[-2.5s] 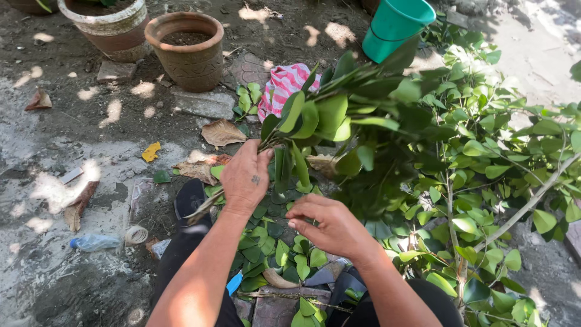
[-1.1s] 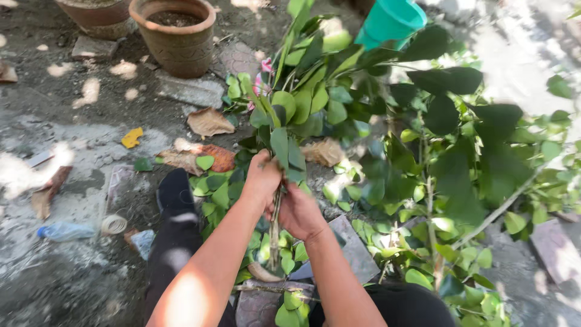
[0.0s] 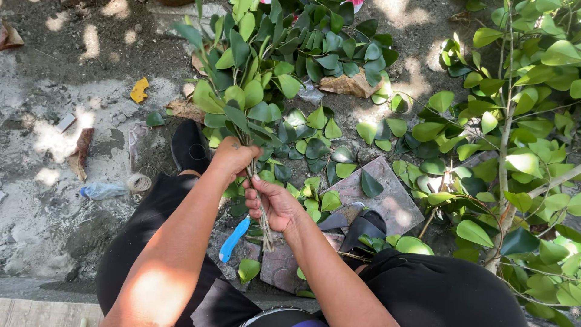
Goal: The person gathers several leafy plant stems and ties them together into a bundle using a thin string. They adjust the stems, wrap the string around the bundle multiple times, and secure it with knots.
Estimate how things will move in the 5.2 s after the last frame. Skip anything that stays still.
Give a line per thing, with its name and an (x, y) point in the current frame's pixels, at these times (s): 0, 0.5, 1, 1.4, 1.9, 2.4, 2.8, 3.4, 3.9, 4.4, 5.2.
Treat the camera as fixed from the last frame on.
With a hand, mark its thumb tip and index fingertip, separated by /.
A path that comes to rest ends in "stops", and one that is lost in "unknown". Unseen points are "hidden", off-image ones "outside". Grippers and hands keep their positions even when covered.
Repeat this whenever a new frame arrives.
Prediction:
bundle of leafy stems: (247, 86) (255, 90) (256, 96) (254, 99) (299, 79) (360, 84) (331, 87) (306, 81) (268, 94) (269, 105) (253, 111)
left hand: (260, 147)/(256, 154) (265, 153)/(265, 164) (270, 158)/(269, 175) (274, 160)/(270, 174) (270, 209)/(270, 184) (246, 179)/(247, 165) (212, 177)/(213, 163) (241, 95)/(242, 87) (240, 84)/(254, 91) (203, 119)/(197, 107) (130, 147)/(144, 144)
right hand: (257, 177)/(249, 185) (264, 170)/(255, 174) (271, 170)/(263, 176) (269, 171)/(263, 176) (296, 147)/(282, 150) (311, 144)/(305, 139) (285, 165)/(284, 149) (279, 184)/(272, 170) (266, 187)/(266, 178) (276, 170)/(280, 179) (280, 178)/(284, 189)

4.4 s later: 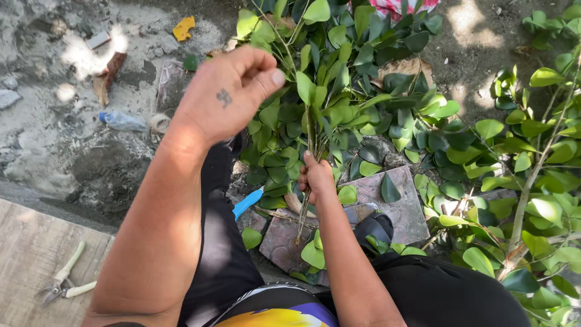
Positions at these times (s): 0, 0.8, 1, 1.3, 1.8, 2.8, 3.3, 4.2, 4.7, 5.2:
bundle of leafy stems: (318, 86) (299, 89) (309, 101) (308, 99) (301, 91) (293, 89) (302, 92) (309, 91) (300, 90) (310, 91)
thin white string: hidden hidden hidden (160, 131) (160, 131) (170, 116) (176, 106) (218, 121) (239, 121) (269, 121)
left hand: (280, 82)/(272, 69) (217, 90)/(225, 91) (57, 118)/(81, 119) (83, 225)/(92, 225) (171, 194)/(175, 195) (229, 124)/(237, 119) (228, 101)/(229, 100) (17, 137)/outside (237, 133)/(245, 133) (251, 111)/(255, 113)
right hand: (307, 152)/(309, 162) (308, 161)/(310, 173) (325, 172)/(322, 184) (328, 179)/(319, 176) (314, 174)/(309, 170) (297, 164)/(299, 174) (301, 159)/(303, 170) (299, 159)/(299, 171) (294, 159)/(293, 169) (293, 156)/(293, 166)

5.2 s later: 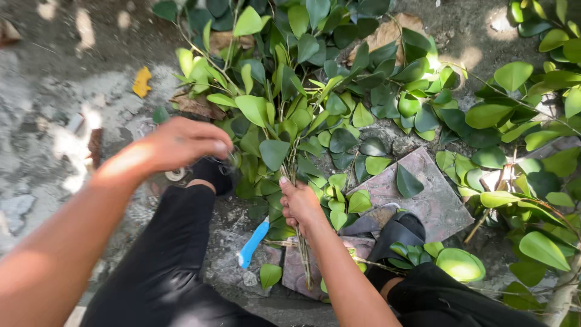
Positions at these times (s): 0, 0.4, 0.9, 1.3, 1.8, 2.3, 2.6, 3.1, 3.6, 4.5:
bundle of leafy stems: (281, 100) (281, 93) (287, 103) (290, 106) (280, 113) (281, 114) (287, 116) (288, 116) (302, 112) (315, 114)
thin white string: (222, 165) (156, 196) (144, 223) (182, 177) (252, 221) (235, 226) (187, 212) (183, 200) (196, 184) (225, 188)
left hand: (210, 149)/(218, 149) outside outside (294, 196)/(303, 196) (280, 189)/(287, 186) (207, 216)/(207, 208) (88, 224)/(82, 218) (11, 228)/(12, 226) outside/(0, 212) (75, 274)/(68, 281)
right hand: (281, 180)/(285, 191) (282, 178)/(287, 191) (288, 181)/(291, 191) (294, 188)/(296, 196) (282, 195)/(284, 195) (292, 192)/(296, 190) (303, 188)/(306, 192) (308, 184)/(306, 190) (323, 177)/(317, 182) (324, 188)/(327, 189)

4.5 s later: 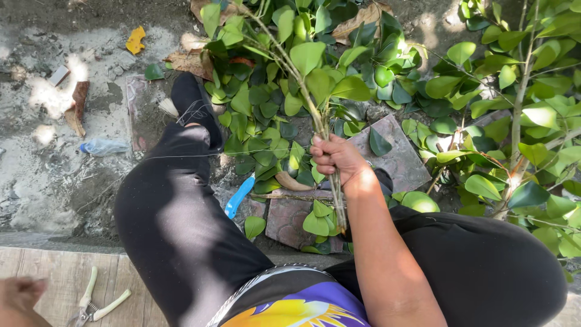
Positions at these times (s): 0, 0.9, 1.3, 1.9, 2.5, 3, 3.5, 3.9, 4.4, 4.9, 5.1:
bundle of leafy stems: (310, 73) (297, 78) (295, 78) (295, 82) (292, 82) (289, 81) (292, 83) stops
thin white string: (213, 155) (298, 149) (298, 154) (283, 141) (270, 140) (298, 151) stops
left hand: (53, 235)/(44, 242) (287, 153)/(308, 138) (292, 153)/(297, 148) (260, 124)/(260, 125) (227, 110)/(219, 112) (298, 154)/(299, 153) (302, 151)/(307, 150) (300, 151)/(305, 150) (301, 154)/(308, 150) (299, 155)/(305, 152) (301, 158)/(305, 155)
right hand: (316, 139)/(317, 141) (299, 150)/(301, 147) (301, 149)/(302, 147) (302, 143)/(304, 145) (303, 147)/(303, 149) (303, 139)/(299, 148) (313, 153)/(302, 154) (319, 150)/(307, 154) (318, 148)/(313, 148) (315, 157)/(316, 149) (313, 151)/(306, 153)

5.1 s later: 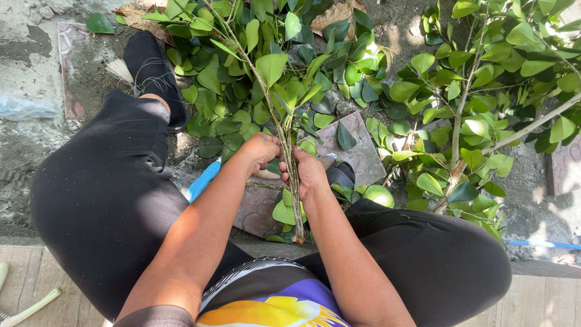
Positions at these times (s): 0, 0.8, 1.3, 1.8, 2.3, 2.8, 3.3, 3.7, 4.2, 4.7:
bundle of leafy stems: (277, 77) (279, 74) (280, 76) (270, 85) (264, 84) (267, 86) (270, 84) (278, 78) (276, 76) (271, 79)
thin white string: (283, 145) (299, 139) (296, 137) (281, 149) (270, 159) (274, 165) (281, 149) (293, 138) (286, 135) (272, 160)
left hand: (281, 153)/(286, 150) (282, 148)/(280, 145) (292, 141)/(291, 136) (273, 141)/(266, 143) (264, 156)/(263, 164) (275, 160)/(277, 168) (270, 147)/(263, 148) (289, 137)/(287, 134) (280, 128)/(278, 126) (262, 158)/(260, 164)
right hand: (296, 147)/(288, 148) (310, 141)/(302, 144) (299, 143)/(301, 142) (281, 152)/(278, 154) (288, 149)/(277, 154) (278, 154)/(273, 159) (298, 147)/(290, 149) (292, 141)/(287, 138) (294, 140)/(290, 140) (283, 152)/(278, 155)

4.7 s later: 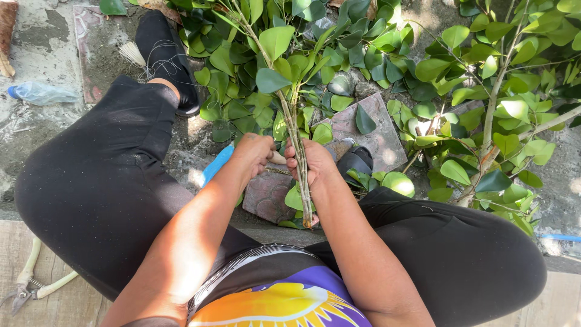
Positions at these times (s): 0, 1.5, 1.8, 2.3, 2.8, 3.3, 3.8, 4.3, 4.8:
thin white string: (283, 145) (292, 128) (295, 120) (302, 122) (299, 115) (290, 118) (295, 112) (294, 109) (284, 114)
left hand: (273, 143)/(271, 150) (275, 129)/(272, 125) (279, 121)/(272, 120) (297, 118)/(292, 115) (298, 106)/(296, 109) (289, 100)/(289, 110) (294, 97)/(290, 103) (296, 98)/(296, 106) (277, 93)/(278, 107)
right hand: (295, 138)/(290, 141) (312, 125)/(305, 132) (314, 118)/(306, 125) (290, 122)/(291, 118) (291, 124)/(294, 118) (287, 125)/(289, 122) (288, 128)/(294, 119) (284, 130)/(286, 119) (289, 129)/(289, 125)

